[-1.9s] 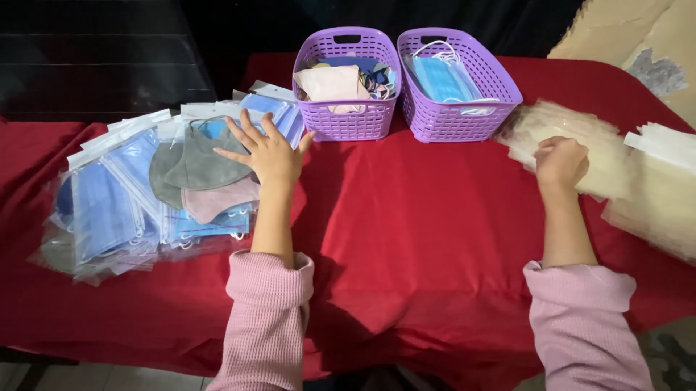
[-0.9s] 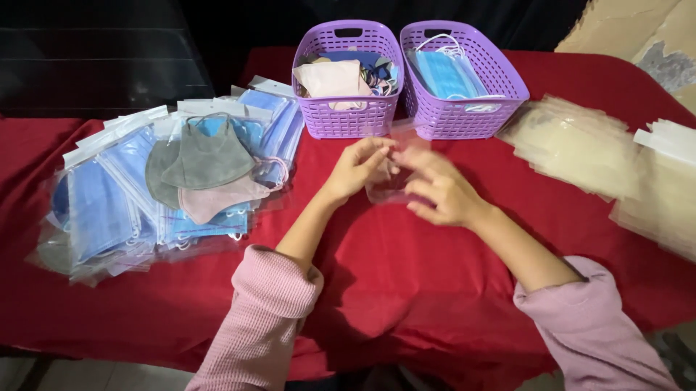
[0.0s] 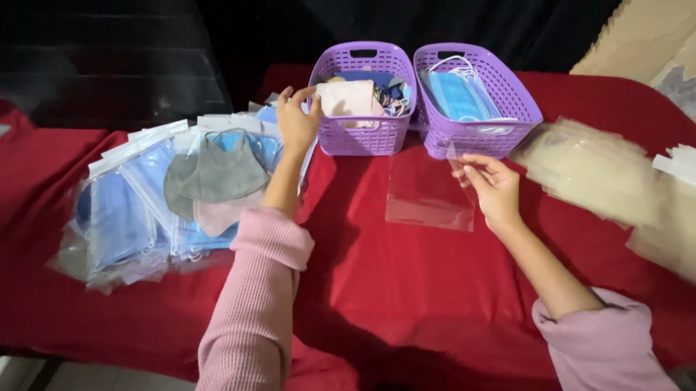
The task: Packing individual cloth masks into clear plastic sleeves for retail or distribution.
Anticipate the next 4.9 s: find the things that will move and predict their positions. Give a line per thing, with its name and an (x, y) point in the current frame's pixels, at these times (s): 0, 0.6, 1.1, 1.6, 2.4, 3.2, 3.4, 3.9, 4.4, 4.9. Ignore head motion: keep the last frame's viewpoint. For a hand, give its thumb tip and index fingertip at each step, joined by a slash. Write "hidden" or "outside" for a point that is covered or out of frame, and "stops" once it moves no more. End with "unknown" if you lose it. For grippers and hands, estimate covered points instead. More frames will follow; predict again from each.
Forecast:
clear plastic sleeve: (431, 182) (430, 189) (429, 187) (418, 179) (426, 166) (423, 174) (417, 171) (402, 160) (398, 161) (402, 178)
cream cloth mask: (346, 99) (345, 99) (336, 97) (398, 111) (426, 183) (416, 177) (440, 161) (510, 146) (480, 182) (465, 181)
left hand: (317, 97)/(313, 88) (329, 108)/(322, 95) (303, 94)/(305, 94) (407, 158)/(386, 125) (399, 163)/(399, 160) (398, 162)/(394, 157) (399, 162)/(396, 159) (388, 162)/(380, 161) (374, 163)/(376, 159) (390, 178)/(389, 174)
right hand: (465, 168)/(464, 154) (458, 173)/(457, 162) (457, 173)/(453, 163) (457, 166)/(455, 156) (476, 160)/(451, 166) (438, 191)/(435, 171) (468, 161)/(468, 151) (555, 156)/(561, 157) (520, 182)/(512, 203) (504, 179)/(489, 188)

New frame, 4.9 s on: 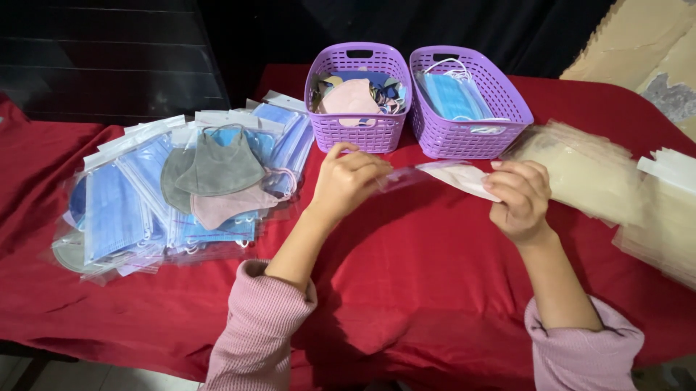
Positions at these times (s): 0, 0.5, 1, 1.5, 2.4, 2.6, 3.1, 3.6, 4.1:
clear plastic sleeve: (400, 177) (413, 189) (415, 190) (413, 186) (415, 184) (415, 185) (418, 187) (419, 173) (419, 183)
cream cloth mask: (462, 179) (441, 193) (424, 193) (422, 188) (424, 187) (425, 188) (426, 192) (419, 174) (416, 183)
left hand: (388, 177)/(388, 172) (406, 193)/(405, 185) (409, 194)/(406, 195) (409, 188)/(410, 185) (411, 188)/(410, 185) (413, 189)/(414, 186) (417, 192)/(420, 186) (391, 165)/(387, 149) (404, 178)/(399, 172)
right hand: (499, 178)/(485, 187) (450, 192)/(439, 191) (424, 194)/(420, 191) (424, 191)/(425, 182) (432, 189)/(436, 189) (433, 195)/(431, 190) (431, 192)/(427, 193) (446, 172)/(450, 162) (437, 181)/(443, 169)

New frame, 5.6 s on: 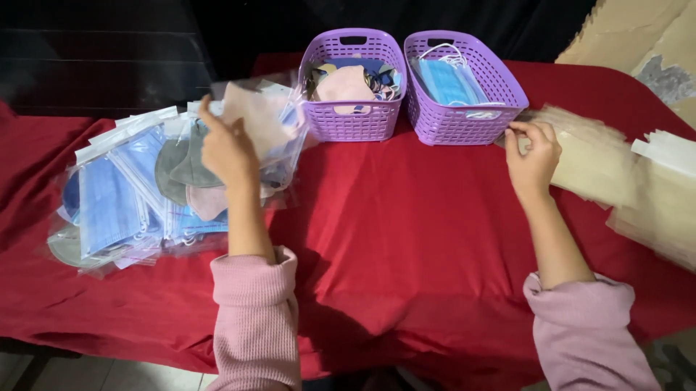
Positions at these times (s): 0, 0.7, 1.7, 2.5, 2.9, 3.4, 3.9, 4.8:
clear plastic sleeve: (259, 122) (235, 178) stops
cream cloth mask: (257, 119) (226, 180) (232, 180) stops
clear plastic sleeve: (538, 136) (535, 148) (390, 161) (402, 176) (419, 147) (418, 151) stops
left hand: (239, 122)/(204, 99) (279, 144)/(258, 152) (379, 150)/(379, 144) (389, 175)/(399, 160) (377, 116)/(376, 103) (352, 94)/(341, 65) (353, 109)/(332, 81) (323, 68)/(326, 61)
right hand: (509, 129)/(511, 123) (525, 159)/(536, 159) (410, 191)/(405, 185) (427, 182)/(429, 143) (457, 154)/(459, 148) (459, 157)/(460, 151) (457, 157)/(457, 151) (453, 158)/(454, 151)

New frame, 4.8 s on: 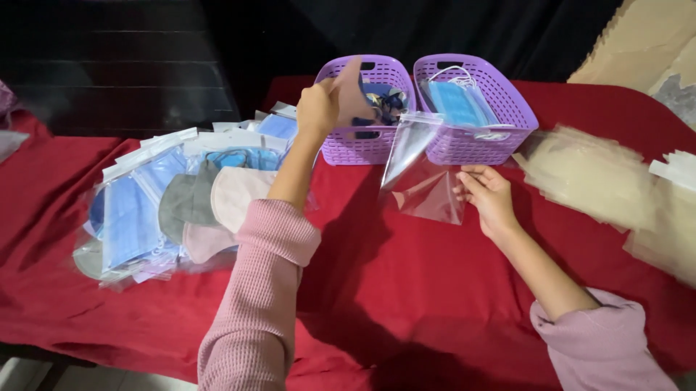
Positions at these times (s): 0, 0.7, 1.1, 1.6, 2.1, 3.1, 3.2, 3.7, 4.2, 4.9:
clear plastic sleeve: (424, 171) (428, 181) (431, 185) (415, 173) (400, 153) (397, 162) (400, 167) (412, 183) (421, 190) (423, 192)
pink cloth mask: (350, 96) (387, 154) (404, 160) (414, 178) (477, 149) (460, 164) (459, 163) (439, 176) (431, 192) (426, 195)
left hand: (335, 88)/(338, 82) (362, 142)/(378, 138) (376, 153)/(420, 159) (406, 165)/(412, 173) (397, 161)/(399, 161) (389, 173)/(392, 167) (395, 177)/(397, 170) (412, 194)/(416, 185) (412, 200)/(418, 187) (413, 193)/(420, 185)
right hand: (462, 175)/(464, 168) (463, 173)/(463, 165) (456, 177)/(458, 170) (473, 168)/(434, 187) (487, 159)/(528, 137) (483, 189)/(461, 192) (480, 184)/(458, 187) (454, 189)/(448, 189) (434, 190)/(435, 192) (438, 194)/(432, 188)

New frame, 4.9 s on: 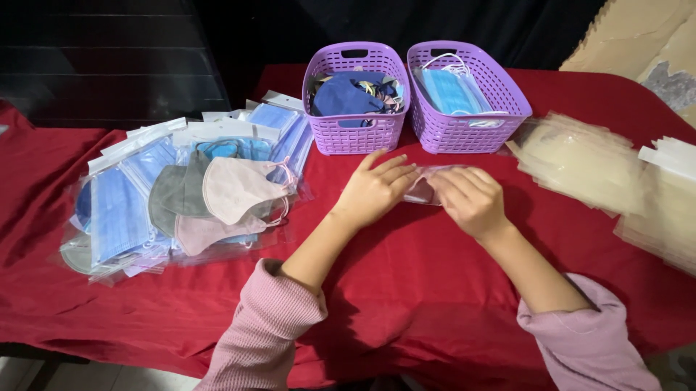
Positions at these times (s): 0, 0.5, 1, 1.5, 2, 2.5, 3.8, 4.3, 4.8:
clear plastic sleeve: (420, 184) (422, 179) (419, 188) (416, 171) (415, 178) (414, 174) (273, 168) (279, 166) (279, 166)
pink cloth mask: (423, 186) (422, 183) (420, 190) (416, 171) (415, 179) (414, 175) (270, 169) (275, 165) (275, 165)
left hand: (410, 184)/(417, 176) (415, 191)/(418, 181) (417, 191)/(421, 180) (393, 164)/(386, 146) (402, 177)/(395, 164) (399, 170)/(392, 159) (238, 150)/(204, 119) (397, 214)/(388, 182) (395, 213)/(387, 182)
right hand: (436, 185)/(430, 179) (424, 185)/(421, 182) (425, 192)/(419, 189) (447, 169)/(447, 160) (439, 174)/(441, 163) (439, 179)/(443, 162) (521, 273)/(501, 275) unknown

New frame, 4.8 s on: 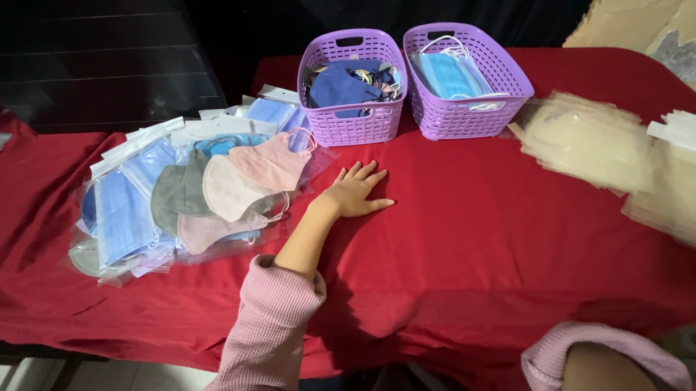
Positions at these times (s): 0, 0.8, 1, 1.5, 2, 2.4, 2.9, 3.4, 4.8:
clear plastic sleeve: hidden hidden (564, 129) (558, 101) (439, 129) (388, 145) (408, 172) (413, 174) (423, 162)
navy cloth mask: (341, 86) (341, 86) (341, 86) (341, 86) (341, 86) (341, 86) (341, 86) (349, 89) (419, 125)
left hand: (393, 204)/(385, 173) (393, 204)/(386, 171) (392, 204)/(385, 171) (392, 202)/(385, 170) (384, 147)/(386, 140) (391, 154)/(389, 144) (380, 145)/(379, 132) (345, 101)/(337, 79) (407, 149)/(407, 143)

